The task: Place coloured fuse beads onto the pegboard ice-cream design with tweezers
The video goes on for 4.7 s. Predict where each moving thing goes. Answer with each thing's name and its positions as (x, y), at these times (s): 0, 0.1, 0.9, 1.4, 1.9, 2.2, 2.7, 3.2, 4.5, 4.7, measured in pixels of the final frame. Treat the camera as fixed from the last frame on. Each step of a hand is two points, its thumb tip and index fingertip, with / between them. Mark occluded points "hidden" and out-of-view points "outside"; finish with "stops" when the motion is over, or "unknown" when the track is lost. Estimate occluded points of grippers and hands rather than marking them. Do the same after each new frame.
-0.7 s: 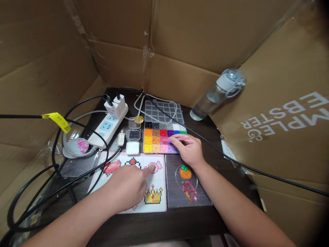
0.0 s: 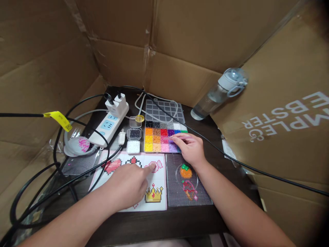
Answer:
pink tweezers: (176, 138) (176, 138) (181, 135) (208, 178) (209, 194) (210, 197) (210, 200) stops
right hand: (173, 136)/(171, 138) (173, 136)/(171, 138) (180, 133)/(177, 134) (209, 176)/(206, 177) (209, 194)/(209, 196) (211, 196)/(211, 198) (209, 198)/(209, 202) (209, 198)/(208, 202) (210, 199)/(209, 201) (210, 200)/(209, 202)

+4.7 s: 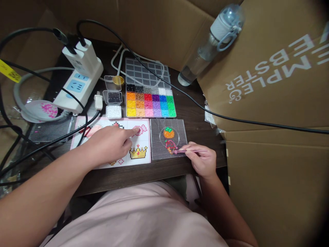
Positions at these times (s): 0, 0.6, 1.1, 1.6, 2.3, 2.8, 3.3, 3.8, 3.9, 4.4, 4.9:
pink tweezers: (188, 151) (188, 151) (187, 151) (188, 151) (196, 110) (191, 112) (183, 113) (186, 108) (184, 103) (162, 97) (160, 98)
right hand: (187, 151)/(186, 152) (186, 151)/(185, 153) (186, 151)/(185, 153) (186, 150)/(185, 152) (193, 110)/(192, 109) (189, 109)/(187, 111) (180, 113)/(178, 115) (184, 106)/(182, 107) (181, 101)/(178, 101) (157, 97)/(154, 100) (155, 98)/(153, 101)

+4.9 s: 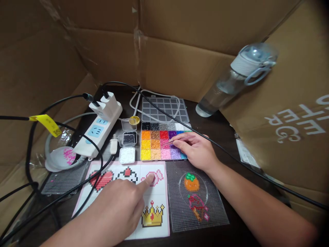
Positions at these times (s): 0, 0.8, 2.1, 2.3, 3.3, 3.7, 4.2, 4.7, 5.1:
pink tweezers: (178, 139) (178, 140) (180, 140) (185, 135) (211, 158) (236, 222) (235, 228) (234, 229) (233, 229)
right hand: (173, 140)/(170, 142) (174, 140)/(171, 142) (175, 139)/(173, 142) (180, 134)/(178, 137) (209, 156)/(208, 155) (239, 224)/(236, 219) (229, 228)/(229, 230) (227, 227)/(228, 233) (226, 226)/(227, 232)

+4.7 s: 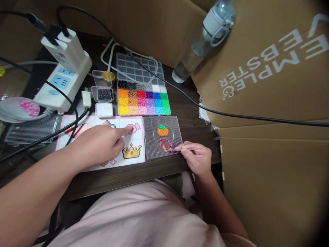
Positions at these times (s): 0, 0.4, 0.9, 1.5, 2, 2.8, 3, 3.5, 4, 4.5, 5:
pink tweezers: (185, 148) (185, 148) (184, 149) (186, 145) (185, 96) (150, 100) (151, 102) (149, 103) (153, 99) (182, 117) (184, 133)
right hand: (182, 149)/(182, 150) (181, 149)/(181, 150) (181, 149)/(181, 150) (190, 146)/(190, 144) (188, 94)/(185, 94) (145, 102)/(143, 103) (145, 103)/(142, 104) (143, 104)/(141, 105) (147, 99)/(145, 101) (180, 116)/(179, 118) (183, 133)/(179, 133)

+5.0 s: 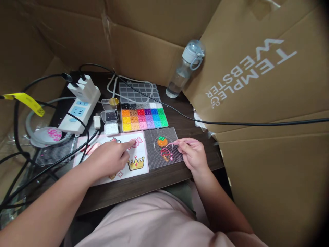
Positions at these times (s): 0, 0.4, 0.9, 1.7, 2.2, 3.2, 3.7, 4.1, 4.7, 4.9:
pink tweezers: (180, 142) (181, 150) (179, 153) stops
right hand: (179, 142)/(176, 142) (179, 150)/(177, 151) (177, 152)/(174, 154) stops

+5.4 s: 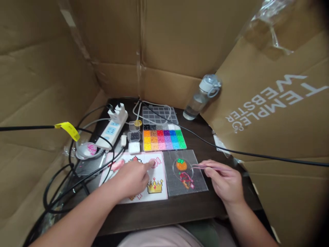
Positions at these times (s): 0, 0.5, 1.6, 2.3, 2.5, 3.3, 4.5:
pink tweezers: (208, 167) (170, 135) (167, 139) (167, 139) (167, 140) (167, 142) (198, 167)
right hand: (204, 167)/(203, 165) (165, 137)/(163, 138) (163, 140)/(161, 141) (163, 140)/(161, 142) (163, 140)/(162, 143) (163, 141)/(161, 143) (195, 167)/(193, 168)

